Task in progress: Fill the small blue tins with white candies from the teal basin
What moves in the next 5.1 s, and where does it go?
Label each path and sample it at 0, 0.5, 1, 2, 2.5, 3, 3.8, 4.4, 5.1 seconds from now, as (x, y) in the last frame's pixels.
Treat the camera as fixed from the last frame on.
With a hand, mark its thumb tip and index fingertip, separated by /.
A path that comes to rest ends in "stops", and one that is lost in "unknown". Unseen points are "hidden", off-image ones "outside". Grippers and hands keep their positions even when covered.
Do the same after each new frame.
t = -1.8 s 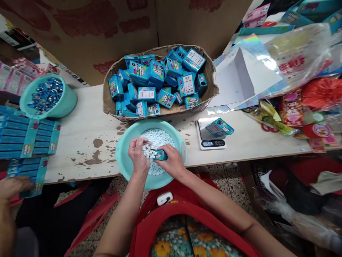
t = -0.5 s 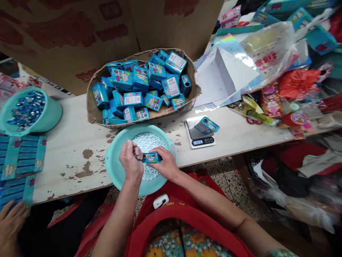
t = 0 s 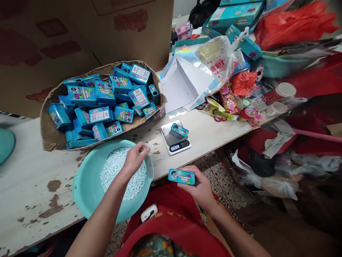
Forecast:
small blue candy tin: (178, 132) (178, 132) (178, 132) (178, 132) (178, 132) (178, 132) (178, 132) (179, 130) (146, 157)
small blue candy tin: (181, 177) (197, 166) (198, 165) (196, 165) (198, 162) (202, 164) (203, 165) (199, 159) (178, 130)
left hand: (151, 150)/(149, 151) (171, 129)/(178, 129) (167, 126)/(172, 126) (140, 164)/(138, 168) (171, 133)/(171, 134) (178, 124)/(182, 125) (177, 124)/(181, 120) (178, 132)/(181, 128) (132, 156)/(134, 148)
right hand: (179, 185)/(183, 173) (197, 167)/(200, 161) (198, 167)/(201, 160) (196, 166)/(201, 160) (199, 163)/(203, 158) (204, 164)/(207, 159) (205, 164)/(209, 160) (198, 159)/(203, 154) (144, 163)/(147, 149)

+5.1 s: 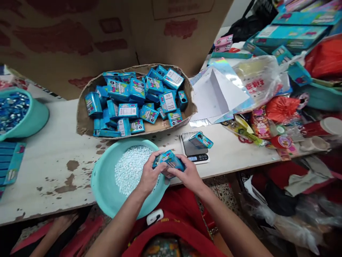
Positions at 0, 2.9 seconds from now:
small blue candy tin: (168, 161) (37, 239)
right hand: (172, 170)/(175, 156) outside

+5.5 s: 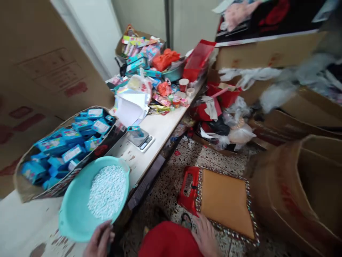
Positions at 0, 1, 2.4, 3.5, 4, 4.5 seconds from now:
small blue candy tin: (136, 133) (135, 130) (103, 180) (123, 143) (135, 131) (135, 131)
right hand: (196, 228)/(193, 217) (133, 130)/(135, 125) (96, 182)/(93, 176) (117, 141)/(118, 136) (134, 126)/(137, 119) (136, 127)/(138, 128)

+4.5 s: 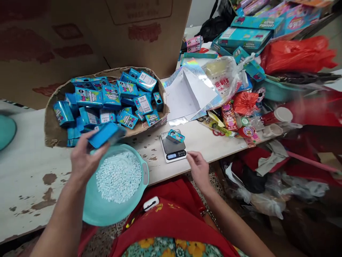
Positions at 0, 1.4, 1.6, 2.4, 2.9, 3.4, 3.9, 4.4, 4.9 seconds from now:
small blue candy tin: (175, 137) (175, 137) (178, 135) (127, 176) (95, 193) (30, 211) outside stops
small blue candy tin: (106, 136) (191, 179) (170, 168) (162, 173) (155, 176) (155, 176) (156, 170) (121, 178) (121, 175)
left hand: (110, 145)/(100, 132) (160, 144)/(164, 134) (175, 140)/(177, 132) (107, 177)/(116, 165) (83, 182)/(92, 178) (49, 205)/(35, 194) (40, 193)/(14, 202) (129, 183)/(125, 178) (121, 178)/(122, 179)
right hand: (189, 156)/(187, 153) (198, 172)/(199, 168) (168, 171)/(172, 163) (127, 183)/(130, 169) (105, 196)/(110, 180) (122, 183)/(124, 166) (158, 171)/(163, 162) (124, 179)/(129, 169) (122, 178)/(128, 168)

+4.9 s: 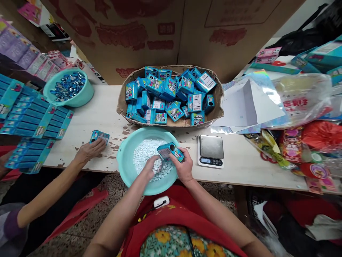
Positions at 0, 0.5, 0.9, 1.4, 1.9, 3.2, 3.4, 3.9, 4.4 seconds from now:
small blue candy tin: (170, 152) (156, 162) (156, 163) (158, 160) (161, 159) (168, 150) (166, 150) (157, 162) (160, 160)
left hand: (161, 156)/(161, 158) (143, 144)/(146, 147) (140, 139)/(144, 145) (144, 139)/(147, 145) (146, 140)/(148, 145) (166, 176)/(164, 174) (157, 173)/(155, 173) (141, 146)/(143, 149) (145, 141)/(147, 147)
right hand: (171, 155)/(176, 149) (155, 164)/(156, 157) (151, 165)/(154, 156) (152, 164)/(155, 154) (154, 164)/(157, 154) (163, 154)/(168, 145) (163, 154)/(167, 146) (153, 166)/(156, 156) (156, 165)/(158, 155)

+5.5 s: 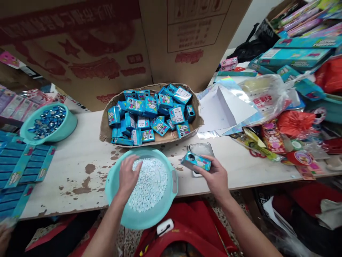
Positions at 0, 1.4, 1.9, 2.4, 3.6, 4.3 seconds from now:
small blue candy tin: (196, 161) (204, 151) stops
small blue candy tin: (160, 126) (163, 174) (162, 183) (168, 172) (152, 181) (152, 179)
left hand: (143, 159)/(141, 155) (146, 175)/(145, 170) (154, 193)/(144, 188) (156, 181)/(157, 183) (124, 170)/(128, 174) (130, 170)/(132, 174)
right hand: (193, 166)/(198, 157) (153, 184)/(161, 172) (157, 188)/(164, 178) (161, 180)/(167, 172) (146, 188)/(145, 180) (146, 188)/(145, 179)

